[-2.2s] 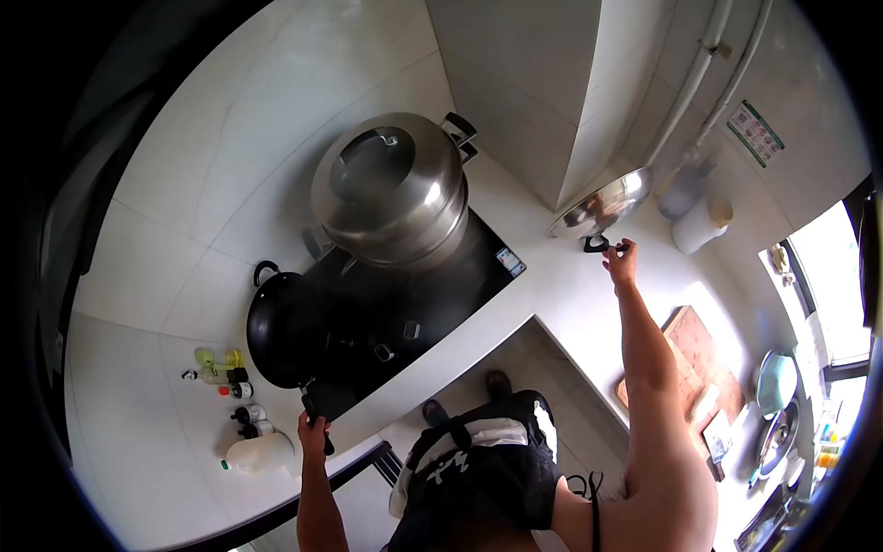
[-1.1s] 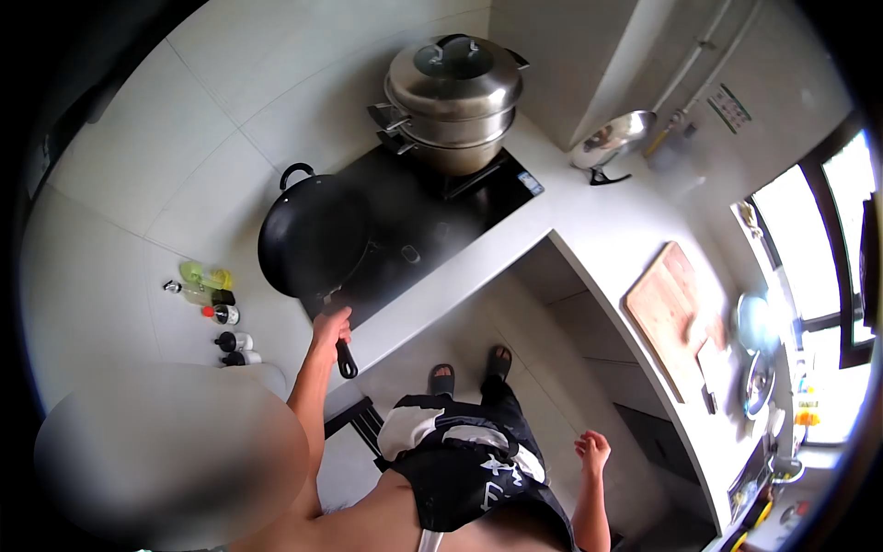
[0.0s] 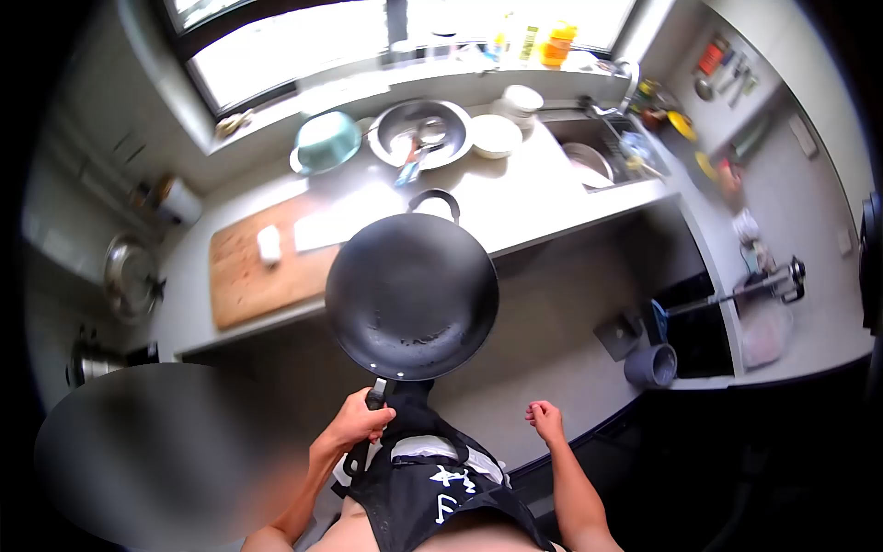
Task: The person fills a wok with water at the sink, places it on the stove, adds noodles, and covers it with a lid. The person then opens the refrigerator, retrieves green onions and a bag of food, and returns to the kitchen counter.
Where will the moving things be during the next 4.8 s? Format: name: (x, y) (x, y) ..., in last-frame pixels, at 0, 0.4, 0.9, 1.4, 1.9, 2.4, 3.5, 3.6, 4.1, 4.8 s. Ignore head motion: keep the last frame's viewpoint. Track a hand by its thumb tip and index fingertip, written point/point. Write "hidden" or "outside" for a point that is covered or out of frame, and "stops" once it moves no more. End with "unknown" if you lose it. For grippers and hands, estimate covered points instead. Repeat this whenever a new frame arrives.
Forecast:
black wok with long handle: (411, 295) (558, 206) (627, 159) (615, 137) (599, 137) (590, 149) stops
left hand: (396, 409)/(383, 406) (521, 283)/(513, 277) (627, 206)/(624, 205) (633, 179)/(629, 178) (626, 176)/(623, 176) (621, 188)/(617, 192) stops
right hand: (535, 401)/(530, 402) (582, 404)/(576, 405) (656, 337)/(651, 337) (684, 212)/(680, 213) (659, 160)/(656, 162) (612, 115)/(608, 106) (613, 124)/(608, 114) stops

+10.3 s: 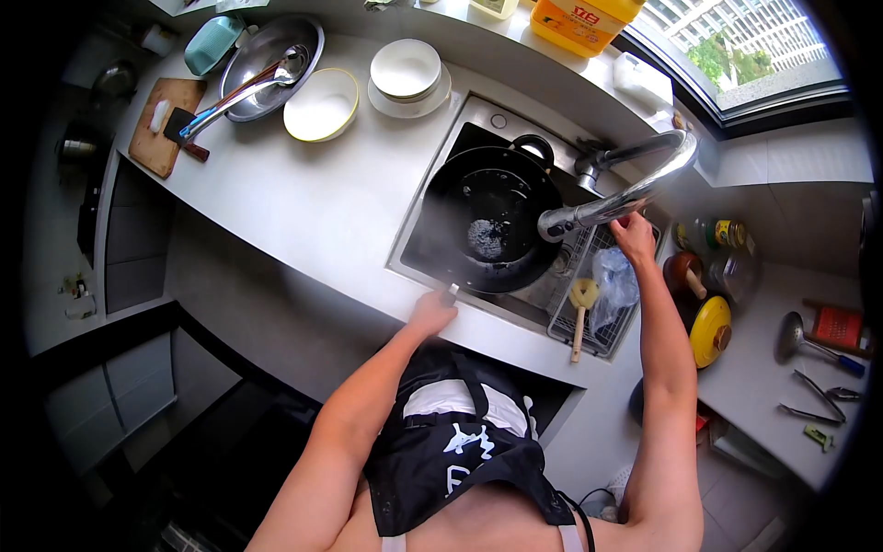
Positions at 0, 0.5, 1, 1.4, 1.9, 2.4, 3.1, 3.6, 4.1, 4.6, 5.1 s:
black wok with long handle: (491, 219) (493, 220) (493, 219) (493, 219) (493, 220) (492, 219) (486, 227) (398, 263) (195, 307) (123, 308) (91, 286)
left hand: (451, 305)/(445, 304) (454, 307)/(452, 301) (454, 309)/(452, 302) (454, 308)/(452, 303) (455, 307)/(450, 306) (453, 307)/(450, 302) (453, 324)/(452, 321) (396, 389)/(392, 388) (229, 390)/(229, 395) (142, 342)/(143, 347) (100, 298)/(102, 302)
right hand: (612, 217)/(620, 208) (604, 215)/(611, 196) (598, 218)/(604, 200) (593, 211)/(597, 199) (596, 206)/(596, 199) (600, 200)/(597, 199) (617, 219)/(620, 205) (530, 315)/(524, 306) (253, 423)/(262, 421) (160, 377)/(172, 378) (98, 322)/(107, 323)

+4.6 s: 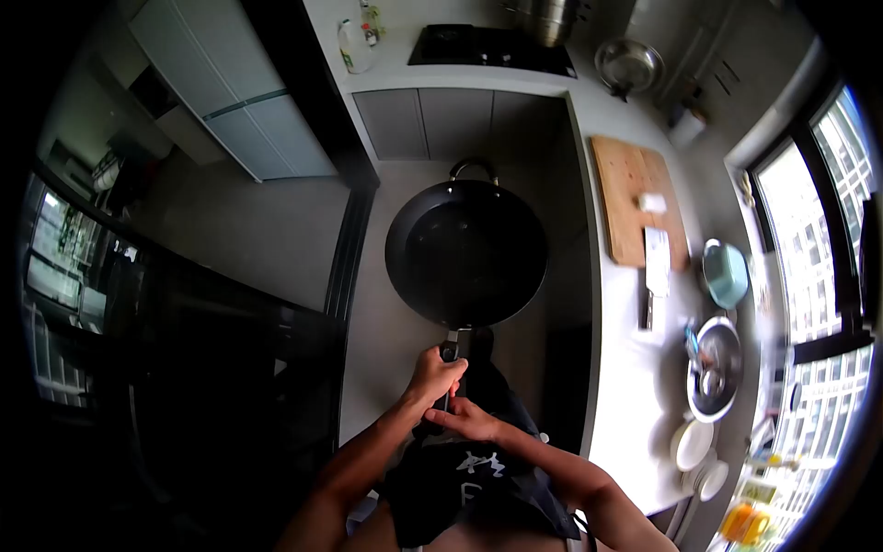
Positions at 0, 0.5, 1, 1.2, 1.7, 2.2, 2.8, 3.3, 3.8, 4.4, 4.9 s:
black wok with long handle: (466, 254) (443, 115) (455, 47) (455, 34) (456, 24) (457, 25) (458, 30) stops
steel wok lid with black handle: (628, 66) (628, 66) (628, 66) (628, 66) (628, 66) (628, 66) (628, 66) (628, 66) (641, 81) (623, 79) (509, 26)
left hand: (465, 363)/(458, 365) (456, 176)/(451, 182) (459, 69)/(455, 72) (463, 54)/(461, 57) (461, 37)/(458, 39) (460, 41)/(456, 43) (460, 42)/(456, 45) (460, 42)/(458, 47) (409, 109)/(406, 109) (423, 109)/(424, 113) (427, 81)/(427, 84)
right hand: (430, 415)/(429, 424) (435, 197)/(438, 221) (442, 81)/(443, 96) (450, 62)/(451, 73) (448, 44)/(447, 53) (445, 42)/(444, 50) (452, 49)/(452, 61) (557, 107)/(557, 109) (634, 104)/(644, 114) (619, 100)/(621, 101) (510, 36)/(512, 40)

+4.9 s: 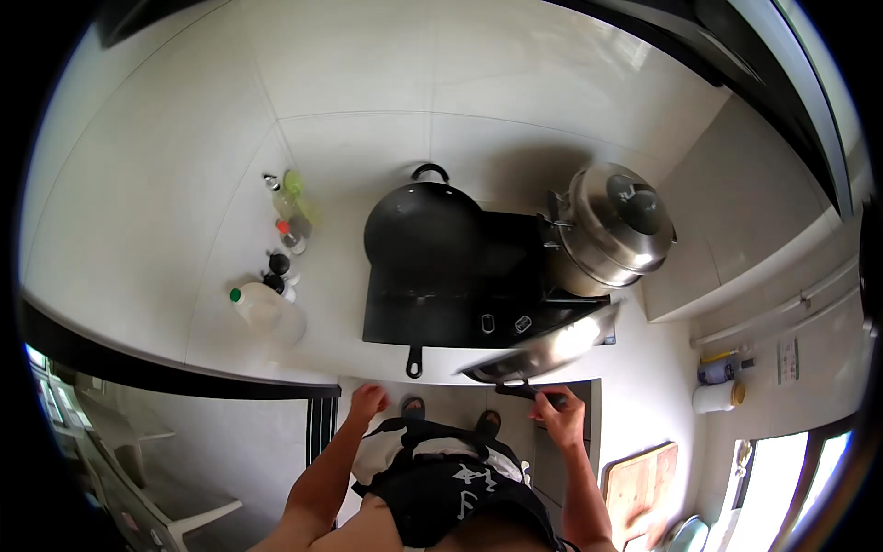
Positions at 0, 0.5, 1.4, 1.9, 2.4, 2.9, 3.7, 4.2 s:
black wok with long handle: (425, 237) (441, 239) (422, 241) (428, 245) (431, 244) (435, 248) stops
steel wok lid with black handle: (541, 348) (427, 228) (418, 238) (432, 236) stops
left hand: (383, 387)/(384, 388) (410, 370)/(418, 369) (415, 374)/(421, 373) (413, 362)/(415, 359) (428, 346)/(421, 355) (425, 343)/(422, 354) (459, 433)/(451, 434) (459, 428)/(452, 428)
right hand: (541, 393)/(542, 391) (437, 235)/(453, 250) (409, 220)/(426, 234) (484, 285)/(483, 304) (493, 548)/(486, 549) (558, 512)/(554, 511) outside (528, 546)/(525, 546)

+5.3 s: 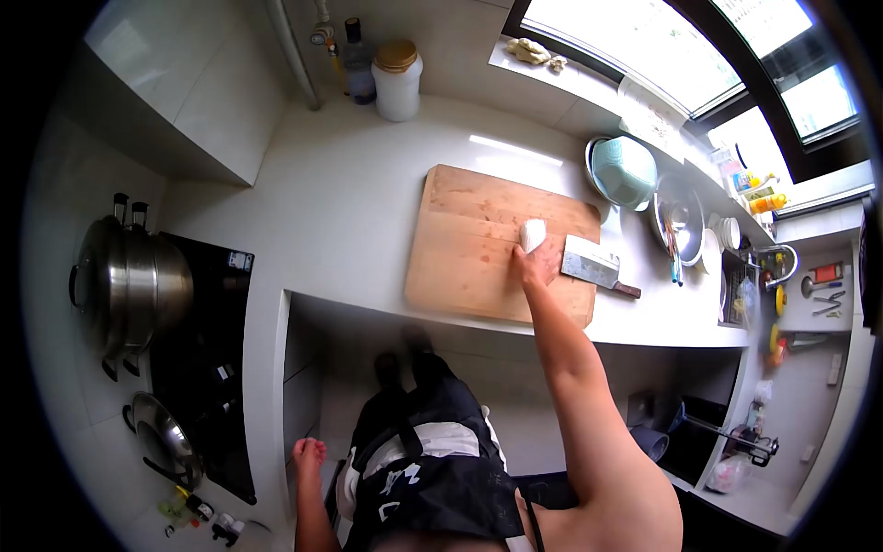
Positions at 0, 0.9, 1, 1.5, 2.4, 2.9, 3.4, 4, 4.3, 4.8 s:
steel wok lid with black handle: (164, 440) (164, 440) (164, 440) (164, 440) (164, 440) (164, 440) (164, 440) (164, 444) (147, 478) (157, 514)
white noodle bundle: (533, 236) (558, 244) (558, 245) (571, 277) (570, 275) (551, 263) (306, 291) (163, 431) (147, 429) (166, 446)
left hand: (311, 434)/(313, 436) (452, 312)/(450, 312) (483, 286)/(480, 284) (530, 257)/(525, 261) (532, 256)/(528, 260) (524, 264)/(523, 269) (291, 324)/(296, 320) (155, 462)/(154, 461) (145, 510)/(145, 508) (158, 538)/(160, 538)
right hand: (518, 246)/(551, 233) (555, 242)/(554, 237) (555, 244)/(555, 236) (570, 274)/(570, 267) (571, 271)/(567, 264) (554, 261)/(545, 251) (305, 292)/(297, 286) (162, 436)/(162, 425) (146, 440)/(146, 422) (152, 435)/(155, 425)

